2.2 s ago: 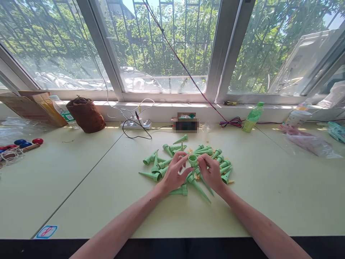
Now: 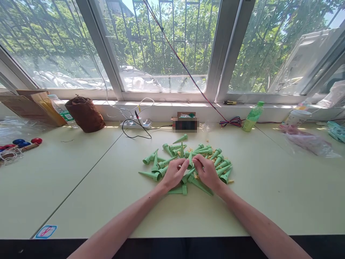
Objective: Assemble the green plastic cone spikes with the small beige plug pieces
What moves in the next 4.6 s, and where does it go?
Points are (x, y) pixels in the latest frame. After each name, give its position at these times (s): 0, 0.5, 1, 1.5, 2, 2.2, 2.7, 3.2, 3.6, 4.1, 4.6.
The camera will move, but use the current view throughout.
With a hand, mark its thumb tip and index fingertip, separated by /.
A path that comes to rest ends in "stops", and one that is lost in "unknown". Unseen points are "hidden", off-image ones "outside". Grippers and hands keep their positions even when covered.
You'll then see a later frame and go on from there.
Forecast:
green plastic cone spike: (190, 160) (192, 157) (196, 165) (194, 162) (191, 157) (191, 156) (191, 157) (195, 163) (193, 161) (190, 157) (189, 154)
left hand: (190, 160)/(185, 171) (193, 167)/(193, 162) (189, 165)/(195, 158) (192, 165)/(196, 160) (193, 164)/(187, 172) (192, 163)/(183, 173) (192, 165)/(190, 170) (192, 167)/(196, 159) (193, 166)/(194, 166) (193, 164)/(184, 174) (190, 161)/(185, 169)

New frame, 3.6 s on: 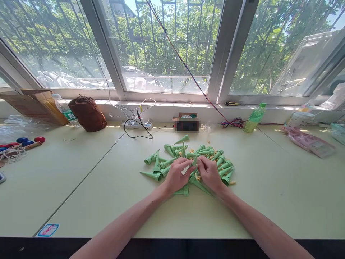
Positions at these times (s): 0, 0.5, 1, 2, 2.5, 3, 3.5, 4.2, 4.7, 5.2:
green plastic cone spike: (195, 162) (192, 158) (190, 155) (191, 158) (194, 164) (192, 160) (191, 157) stops
left hand: (195, 167)/(196, 166) (194, 165)/(186, 175) (192, 162)/(187, 170) (194, 167)/(190, 168) (190, 166)/(197, 158) (191, 164)/(195, 161) (193, 163)/(190, 171) (192, 163)/(185, 171) (193, 162)/(194, 165) (192, 162)/(195, 166)
right hand: (197, 159)/(199, 168) (196, 164)/(198, 172) (195, 159)/(195, 165) (196, 159)/(198, 164) (196, 157)/(199, 166) (195, 157)/(199, 166) (195, 159)/(198, 167) (194, 164)/(195, 168) (190, 166)/(192, 166) (191, 168)/(192, 169)

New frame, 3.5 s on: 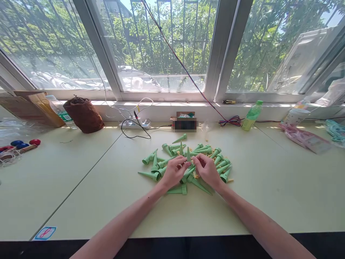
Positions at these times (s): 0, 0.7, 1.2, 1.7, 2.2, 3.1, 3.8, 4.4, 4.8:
green plastic cone spike: (189, 156) (188, 154) (189, 155) (189, 156) (186, 153) (185, 158) (183, 159) (180, 153) (183, 158)
small beige plug piece: hidden hidden (190, 163) (190, 164) (189, 160) hidden (189, 156) stops
left hand: (191, 162)/(188, 170) (190, 162)/(183, 170) (190, 161)/(192, 164) (190, 162)/(193, 165) (188, 159)/(189, 162) (187, 163)/(186, 160) (186, 162)/(183, 159) stops
right hand: (193, 158)/(196, 166) (192, 163)/(193, 167) (188, 165)/(190, 166) (188, 167)/(190, 168) (189, 162)/(190, 161) (199, 155)/(196, 154) (193, 157)/(189, 158) (192, 157)/(191, 163) (191, 156)/(191, 162)

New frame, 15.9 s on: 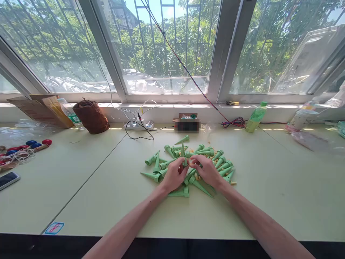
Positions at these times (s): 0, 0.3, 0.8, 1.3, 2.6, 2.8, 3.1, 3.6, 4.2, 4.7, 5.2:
left hand: (189, 166)/(188, 167) (189, 166)/(189, 166) (189, 166)/(189, 164) (187, 163)/(188, 161) (187, 159)/(186, 161) (187, 160)/(185, 162) (187, 160)/(186, 162) (187, 160)/(186, 162) (187, 163)/(188, 162) (186, 164)/(186, 158) (182, 162)/(181, 157)
right hand: (192, 164)/(189, 161) (192, 164)/(189, 162) (192, 163)/(190, 163) (189, 165)/(190, 164) (188, 168)/(190, 171) (189, 167)/(191, 171) (189, 166)/(192, 171) (190, 165)/(192, 170) (194, 159)/(195, 166) stops

